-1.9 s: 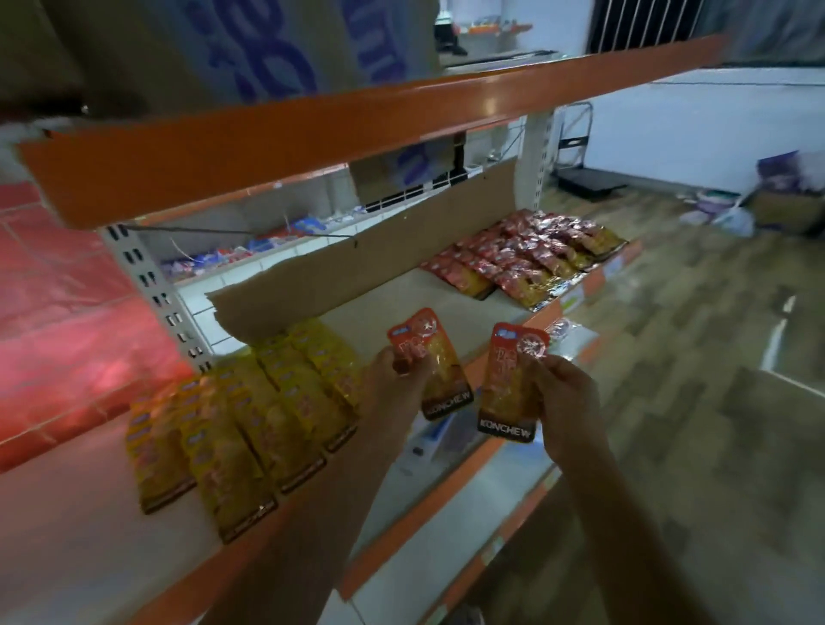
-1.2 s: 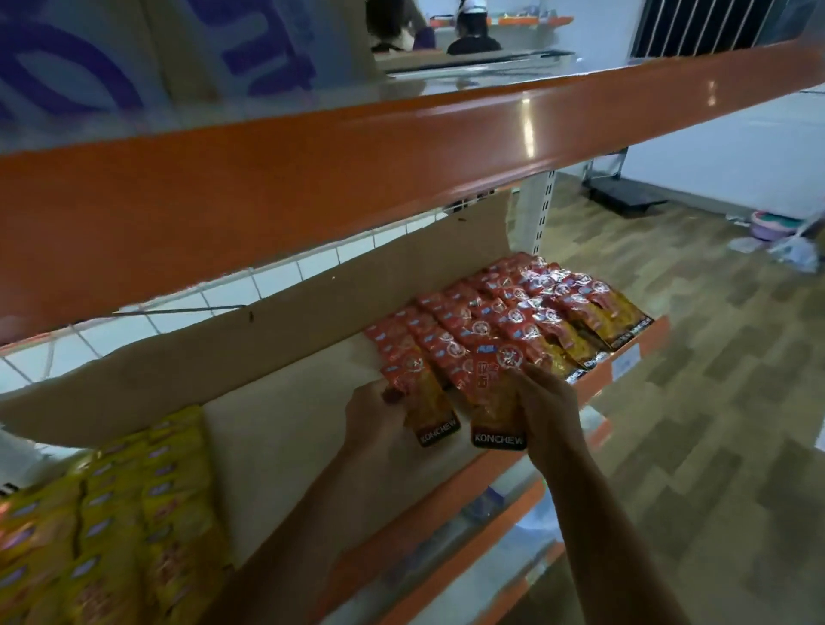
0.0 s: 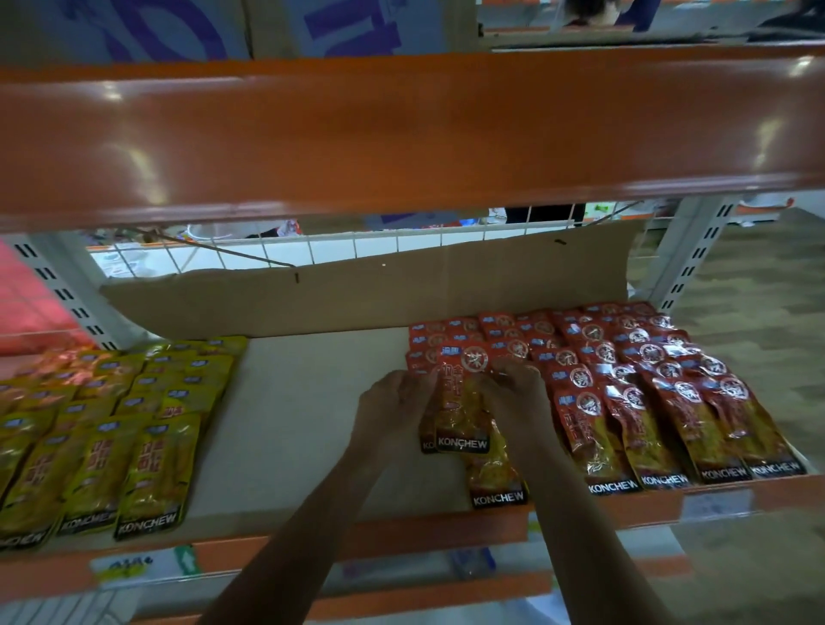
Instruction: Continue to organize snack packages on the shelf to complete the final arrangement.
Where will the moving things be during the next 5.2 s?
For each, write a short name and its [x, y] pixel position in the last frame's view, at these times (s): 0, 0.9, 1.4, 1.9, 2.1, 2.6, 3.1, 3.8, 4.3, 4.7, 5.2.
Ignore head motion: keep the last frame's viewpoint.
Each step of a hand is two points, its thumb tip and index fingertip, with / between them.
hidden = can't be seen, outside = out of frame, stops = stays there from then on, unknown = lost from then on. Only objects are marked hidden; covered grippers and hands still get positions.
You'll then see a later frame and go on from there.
red Konchew snack packet: [462, 398] [435, 441] stops
left hand: [432, 372]/[424, 377] [421, 433]/[417, 436] [405, 422]/[398, 413] [222, 442]/[215, 406] [23, 504]/[36, 464] outside outside outside outside outside outside
right hand: [474, 373]/[470, 373] [477, 401]/[475, 373] [455, 400]/[452, 371] [248, 430]/[249, 394] [77, 483]/[88, 458] outside outside outside outside outside outside

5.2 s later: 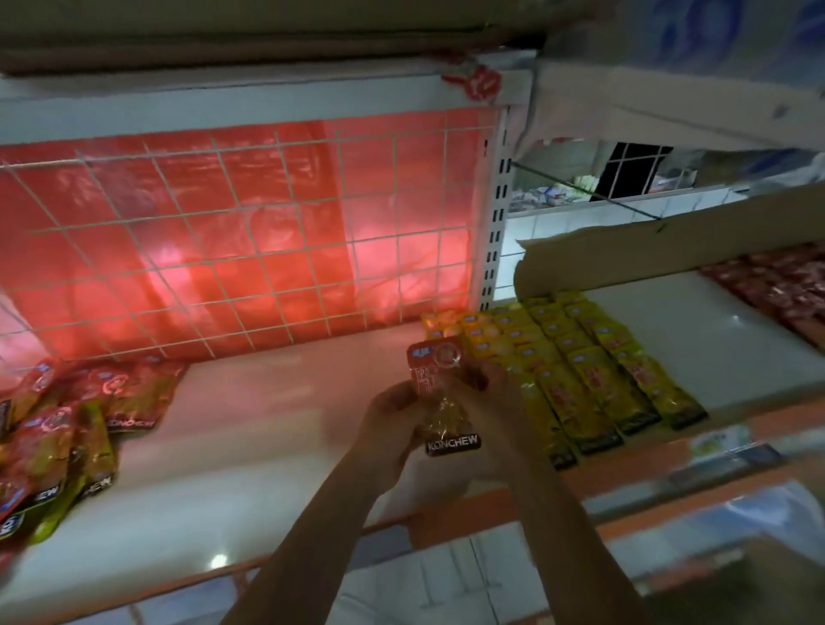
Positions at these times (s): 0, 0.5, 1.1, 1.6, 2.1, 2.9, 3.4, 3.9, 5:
red Konchew snack packet: [443, 397] [531, 389] [552, 394] [578, 379] [704, 345] [813, 346] [740, 305] [709, 291] [714, 289]
yellow Konchew snack packet: [386, 390] [451, 402] [471, 403] [481, 394] [473, 400] stops
left hand: [440, 400]/[447, 390] [445, 420]/[437, 386] [473, 411]/[460, 379] [499, 380]/[492, 361] [699, 345]/[684, 332] [802, 342]/[796, 338] [733, 299]/[714, 298] [706, 286]/[692, 286] [694, 339]/[671, 321]
right hand: [437, 376]/[445, 369] [529, 358]/[534, 360] [555, 364]/[555, 365] [578, 351]/[577, 350] [701, 320]/[696, 323] outside outside/[814, 302] [807, 309]/[786, 306] [698, 340]/[689, 319]

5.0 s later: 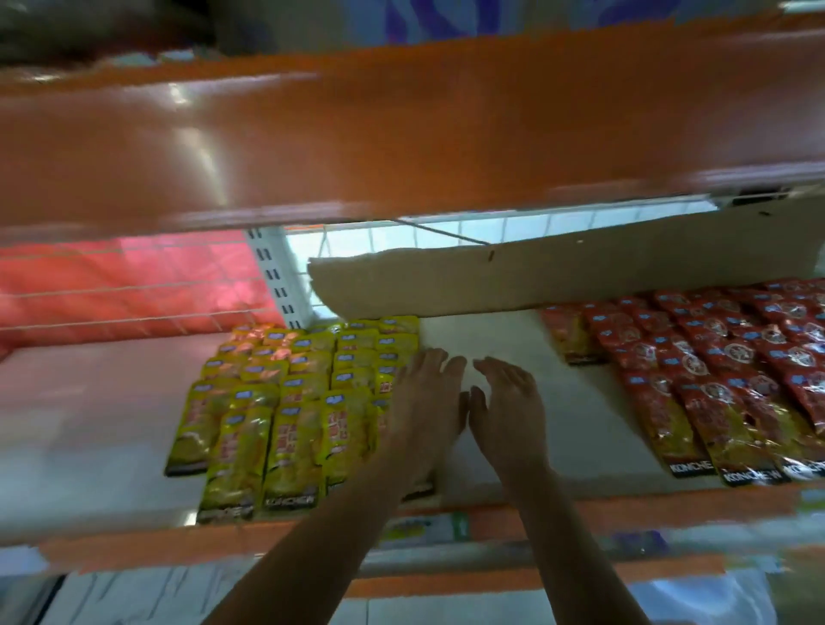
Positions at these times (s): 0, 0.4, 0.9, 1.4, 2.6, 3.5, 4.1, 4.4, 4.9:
red Konchew snack packet: hidden hidden outside outside outside [57, 462] [157, 464] [189, 451] [215, 448]
yellow Konchew snack packet: outside outside outside outside outside [38, 432] [142, 461] [176, 458] [190, 460]
left hand: [463, 397]/[458, 370] [189, 465]/[191, 431] outside outside outside [69, 454]/[85, 432] [138, 467]/[125, 442] [152, 456]/[157, 437] [167, 457]/[186, 433]
right hand: [477, 398]/[476, 371] [205, 450]/[215, 426] outside outside outside [86, 442]/[97, 425] [178, 452]/[180, 461] [213, 434]/[218, 433] [231, 432]/[245, 434]

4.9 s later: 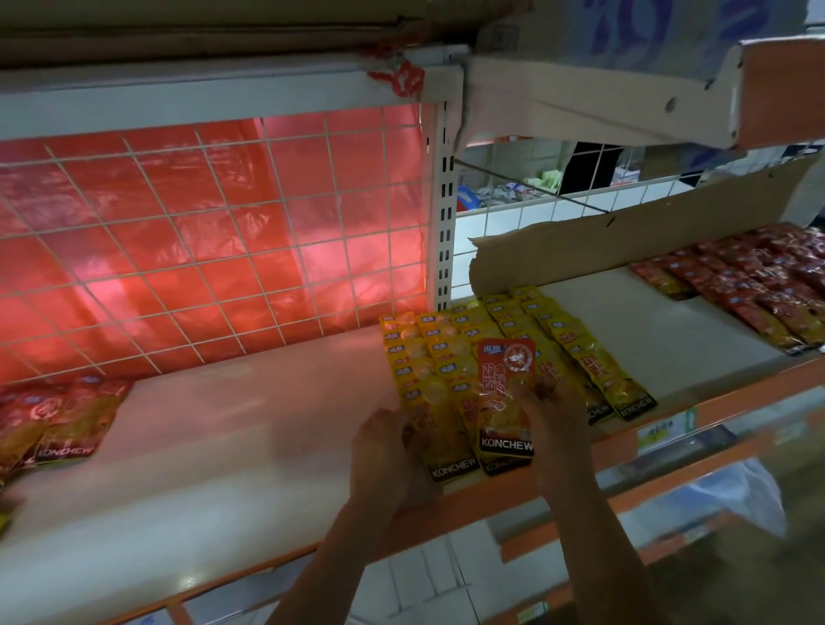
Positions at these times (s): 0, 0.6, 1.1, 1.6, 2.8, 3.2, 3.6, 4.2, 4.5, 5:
red Konchew snack packet: [505, 397] [626, 379] [737, 343] [673, 309] [673, 293] stops
left hand: [427, 427]/[429, 405] [614, 368]/[604, 368] [754, 341]/[747, 336] [681, 296]/[662, 296] [682, 284]/[656, 285] [678, 328]/[657, 311] [562, 458]/[524, 429] outside outside outside
right hand: [510, 382]/[511, 385] [644, 367]/[641, 365] [762, 330]/[750, 328] [763, 281]/[756, 282] [748, 285]/[730, 277] [690, 317]/[667, 300] [568, 459]/[530, 441] outside/[197, 599] [42, 622]/[15, 575] outside

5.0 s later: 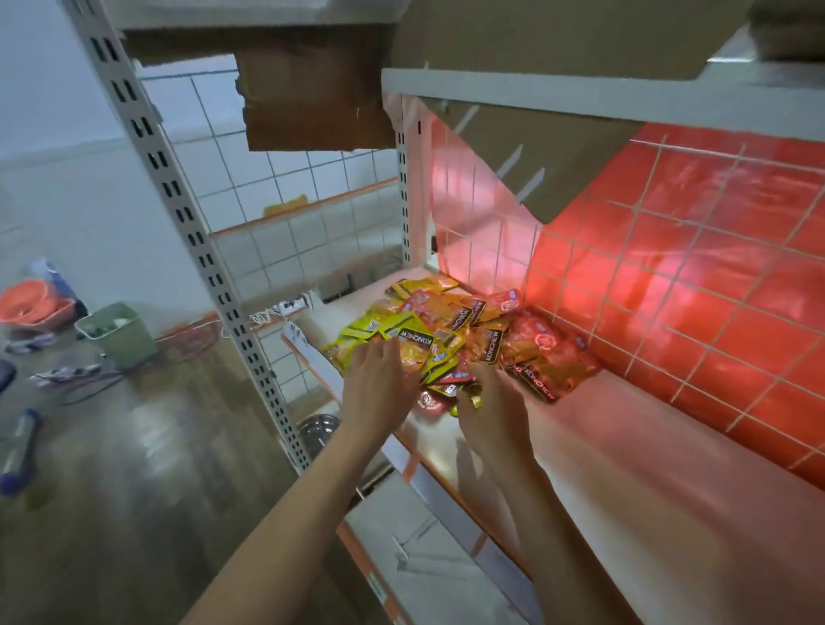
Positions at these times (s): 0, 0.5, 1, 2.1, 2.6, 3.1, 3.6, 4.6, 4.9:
red Konchew snack packet: [411, 357] [407, 353] [439, 361] hidden hidden hidden hidden hidden hidden
yellow Konchew snack packet: hidden [412, 313] [496, 356] hidden hidden hidden hidden hidden hidden
left hand: [415, 365]/[395, 338] [425, 361]/[399, 327] [469, 314]/[472, 323] unknown
right hand: [465, 394]/[467, 368] [436, 353]/[441, 327] [530, 366]/[532, 354] unknown

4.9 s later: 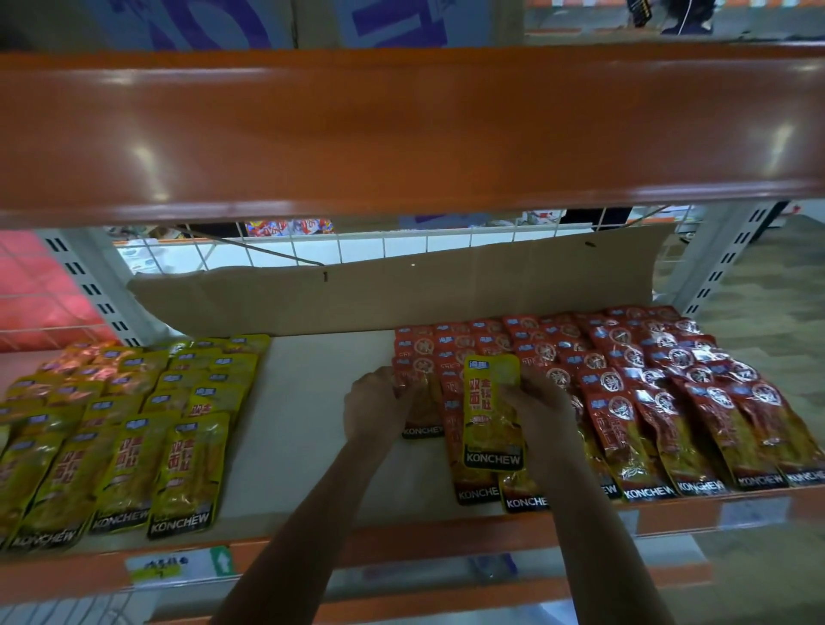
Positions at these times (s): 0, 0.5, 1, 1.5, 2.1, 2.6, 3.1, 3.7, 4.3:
red Konchew snack packet: [420, 398] [386, 406] [340, 416] hidden hidden hidden hidden hidden hidden
yellow Konchew snack packet: [492, 412] [408, 411] [103, 464] outside outside [10, 376] [3, 376] outside outside
left hand: [419, 376]/[398, 376] [374, 378]/[379, 374] [101, 449]/[107, 456] outside outside [14, 368]/[30, 356] outside outside outside
right hand: [497, 384]/[489, 375] [416, 389]/[407, 380] [131, 446]/[137, 434] outside [46, 358]/[60, 352] [14, 349]/[24, 338] outside outside outside

